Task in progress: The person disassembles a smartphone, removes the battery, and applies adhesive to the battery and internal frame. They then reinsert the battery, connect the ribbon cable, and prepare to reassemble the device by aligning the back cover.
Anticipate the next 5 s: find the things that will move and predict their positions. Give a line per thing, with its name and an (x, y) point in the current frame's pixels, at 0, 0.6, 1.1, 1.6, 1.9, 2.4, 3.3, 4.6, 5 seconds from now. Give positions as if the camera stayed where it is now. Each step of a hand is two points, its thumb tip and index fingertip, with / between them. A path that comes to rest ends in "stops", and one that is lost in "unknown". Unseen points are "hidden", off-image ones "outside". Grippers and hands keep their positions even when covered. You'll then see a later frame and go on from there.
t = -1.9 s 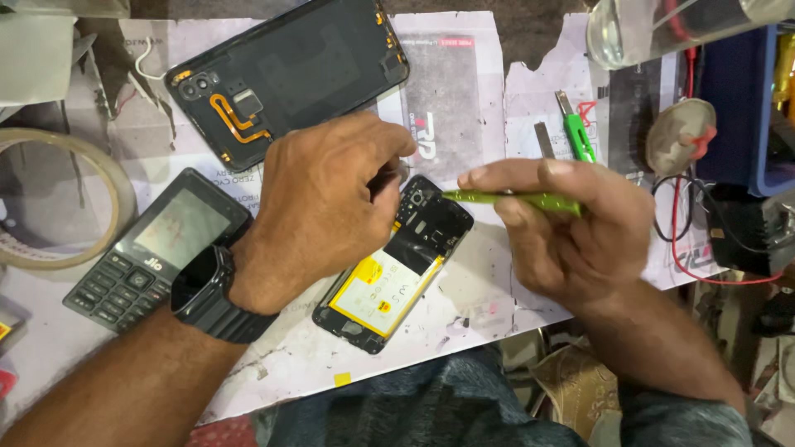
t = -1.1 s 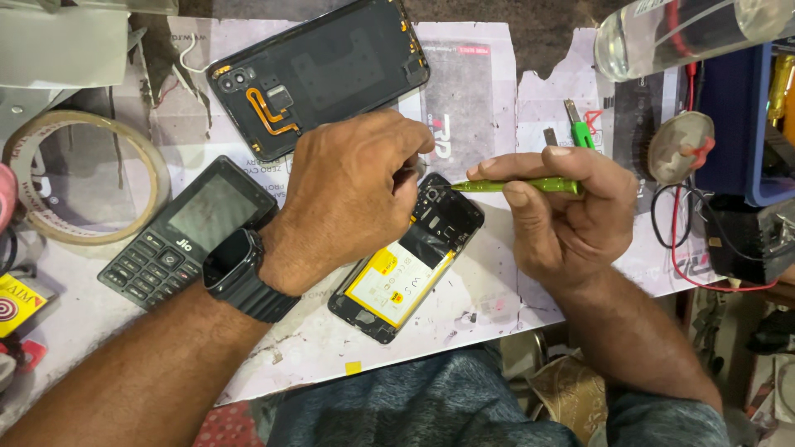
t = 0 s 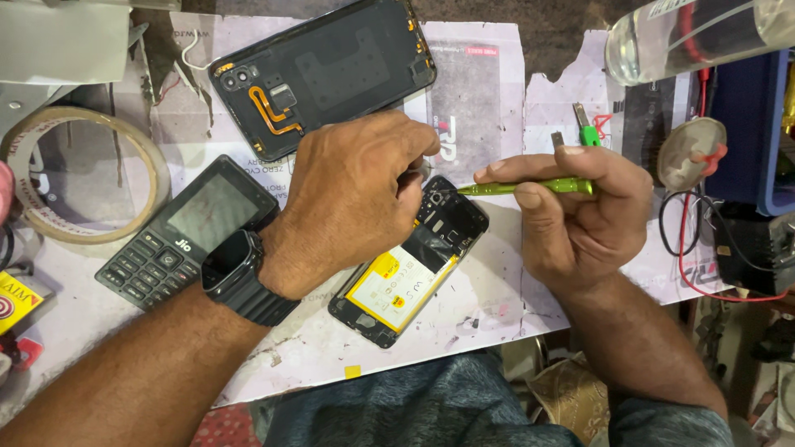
yellow-green precision screwdriver: (525, 187) (519, 183) (518, 187) (499, 200) (489, 200) (480, 195) (494, 187) (502, 187) (502, 187)
left hand: (414, 173)/(428, 151) (413, 175)/(427, 153) (412, 175)/(429, 150) (407, 197)/(436, 141) (413, 201)/(439, 139) (413, 206)/(444, 139) (408, 205)/(433, 142) (412, 202)/(437, 144) (414, 202)/(440, 141)
right hand: (532, 186)/(572, 152) (526, 181)/(562, 144) (518, 180)/(554, 147) (486, 205)/(522, 183) (478, 202)/(508, 170) (486, 190)/(497, 157) (470, 186)/(493, 144) stops

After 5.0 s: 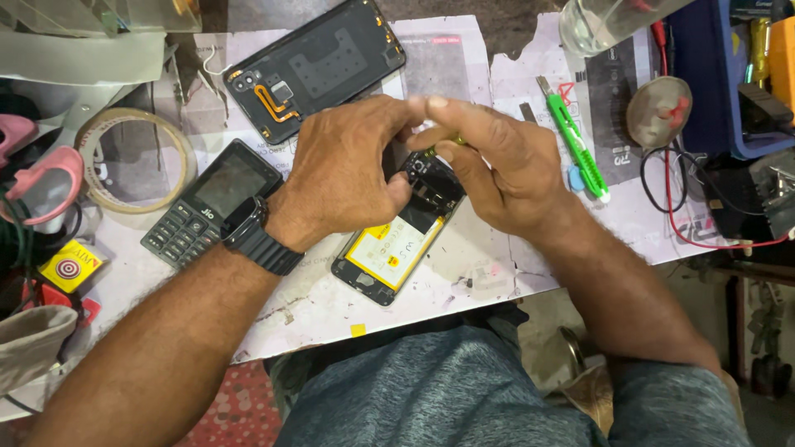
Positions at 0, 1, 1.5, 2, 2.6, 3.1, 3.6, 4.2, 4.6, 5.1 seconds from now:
yellow-green precision screwdriver: (455, 140) (444, 129) (442, 127) (441, 126) (459, 131) (461, 129) (534, 108) (508, 115) (520, 137) (520, 137)
smartphone back cover with orange ribbon cable: (316, 68) (316, 68) (316, 68) (316, 68) (316, 68) (316, 68) (316, 68) (316, 68) (297, 65) (324, 58)
opened smartphone body: (399, 227) (399, 222) (402, 235) (403, 238) (405, 232) (410, 236) (396, 233) (396, 233) (397, 242) (396, 246)
left hand: (399, 178)/(413, 122) (399, 170)/(414, 120) (402, 169)/(414, 128) (403, 174)/(415, 122) (396, 166)/(409, 118) (402, 168)/(423, 112) (388, 131)/(397, 104) (352, 260)/(312, 226) (386, 300)/(347, 251) (340, 258)/(307, 226)
right hand: (438, 146)/(438, 101) (437, 138)/(440, 95) (437, 157)/(451, 107) (440, 153)/(441, 110) (454, 154)/(471, 125) (457, 159)/(473, 122) (544, 143)/(567, 147) (493, 158)/(497, 139) (386, 55)/outside (393, 41)/(393, 10)

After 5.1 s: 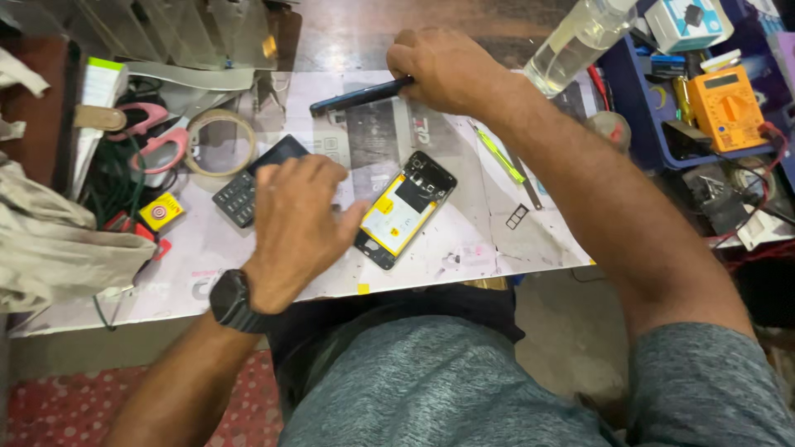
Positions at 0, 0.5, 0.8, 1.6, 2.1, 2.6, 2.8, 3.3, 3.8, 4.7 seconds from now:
smartphone back cover with orange ribbon cable: (364, 94) (453, 34) (481, 60) (406, 73) (450, 66) (492, 61) (491, 66) (476, 73) (501, 64) (437, 153)
opened smartphone body: (404, 210) (404, 210) (404, 210) (412, 195) (422, 210) (414, 233) (432, 243) (419, 249) (413, 235) (421, 229)
white and yellow phone battery: (395, 221) (395, 221) (395, 221) (413, 212) (415, 220) (406, 242) (419, 257) (408, 259) (407, 240) (410, 233)
left hand: (365, 207)/(347, 178) (344, 180)/(325, 148) (381, 202)/(369, 167) (417, 232)/(385, 175) (414, 235)/(406, 207) (410, 250)/(401, 226) (420, 257)/(415, 237) (416, 255)/(406, 237) (412, 228)/(398, 201) (377, 94)/(403, 80)
right hand: (405, 92)/(405, 73) (461, 64)/(459, 27) (493, 92)/(484, 65) (440, 105)/(440, 87) (461, 103)/(471, 84) (484, 100)/(485, 79) (491, 95)/(491, 75) (483, 94)/(481, 69) (496, 102)/(494, 73) (454, 134)/(439, 114)

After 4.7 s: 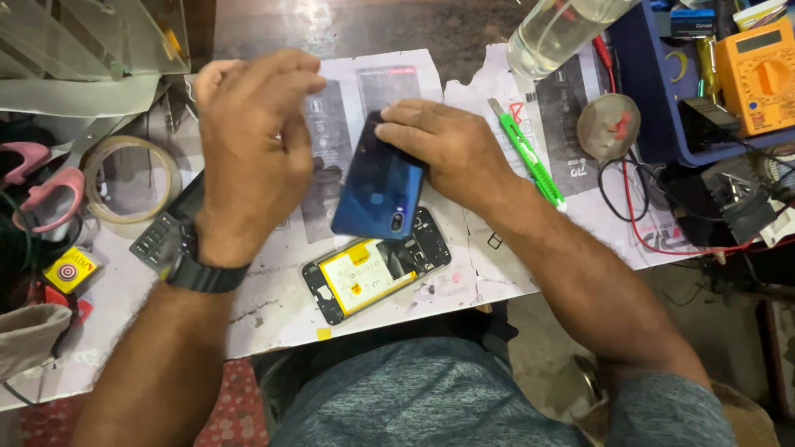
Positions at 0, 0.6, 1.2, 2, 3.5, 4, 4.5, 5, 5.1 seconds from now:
smartphone back cover with orange ribbon cable: (383, 178) (254, 36) (226, 19) (200, 13) hidden hidden hidden (301, 84) (301, 84)
opened smartphone body: (376, 266) (376, 266) (376, 266) (376, 266) (387, 270) (349, 169) (279, 116) (316, 120) (324, 136)
white and yellow phone battery: (363, 273) (363, 273) (363, 273) (363, 273) (374, 279) (337, 182) (276, 124) (303, 145) (311, 162)
left hand: (288, 113)/(317, 94) (283, 70)/(287, 59) (221, 20)/(220, 35) (212, 19)/(210, 27) unknown
right hand: (407, 142)/(380, 126) (380, 153)/(371, 79) (342, 137)/(354, 49) (348, 193)/(329, 126) (426, 274)/(417, 239) (416, 135)/(428, 121) (363, 290)/(373, 192) (382, 197)/(409, 110) (397, 147)/(418, 66)

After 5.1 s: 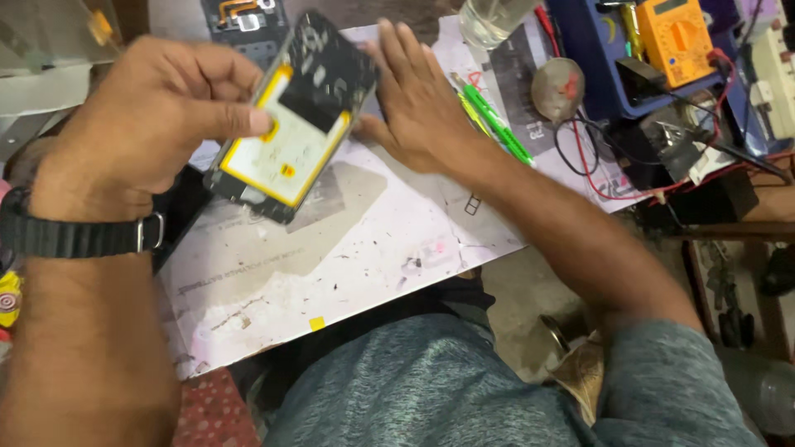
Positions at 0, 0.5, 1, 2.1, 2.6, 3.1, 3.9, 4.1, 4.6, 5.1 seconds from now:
opened smartphone body: (292, 118) (324, 213) (367, 180) (362, 180) (362, 180) (362, 184) (380, 148) (401, 118) (414, 77) (404, 92)
white and yellow phone battery: (282, 145) (309, 225) (365, 192) (357, 195) (357, 195) (358, 201) (380, 166) (386, 156) (408, 126) (419, 143)
left hand: (268, 126)/(278, 107) (307, 213)/(325, 209) (357, 185)/(347, 177) (295, 94)/(269, 84) (234, 86)/(207, 68) (332, 254)/(320, 198) (230, 64)/(205, 81) (248, 81)/(214, 91) (349, 112)/(306, 38) (403, 123)/(409, 76)
right hand: (360, 129)/(372, 45) (404, 217)/(394, 159) (474, 149)/(464, 132) (479, 64)/(456, 48) (463, 138)/(456, 114) (371, 175)/(390, 122) (406, 163)/(425, 173) (417, 126)/(460, 113) (423, 77)/(469, 50) (411, 75)/(439, 20)

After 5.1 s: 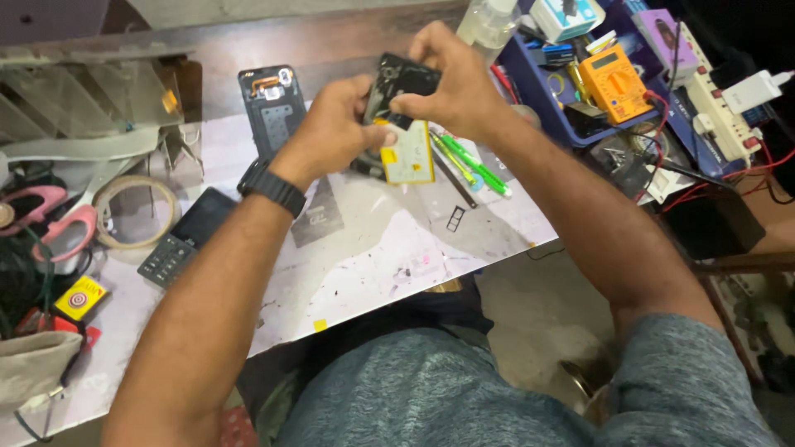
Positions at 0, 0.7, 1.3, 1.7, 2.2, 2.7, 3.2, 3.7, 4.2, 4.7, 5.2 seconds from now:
opened smartphone body: (393, 112) (365, 157) (364, 158) (365, 162) (368, 164) (368, 164) (371, 163) (372, 164) (371, 167) (383, 166) (391, 167)
white and yellow phone battery: (406, 151) (395, 171) (386, 175) (380, 182) (375, 184) (372, 184) (374, 185) (374, 186) (374, 182) (389, 174) (397, 167)
left hand: (394, 139)/(397, 103) (367, 161)/(364, 128) (353, 130)/(366, 128) (349, 128)/(368, 132) (347, 127)/(373, 132) (350, 129)/(375, 136) (353, 132)/(377, 138) (355, 134)/(377, 135) (362, 153)/(371, 141) (351, 180)/(373, 138) (367, 191)/(384, 141)
right hand: (399, 103)/(418, 60) (410, 184)/(411, 153) (407, 213)/(405, 161) (400, 230)/(399, 174) (386, 238)/(393, 192) (377, 238)/(387, 198) (376, 238)/(383, 202) (374, 237)/(387, 206) (380, 229)/(399, 194) (398, 215)/(419, 188) (408, 206)/(429, 179)

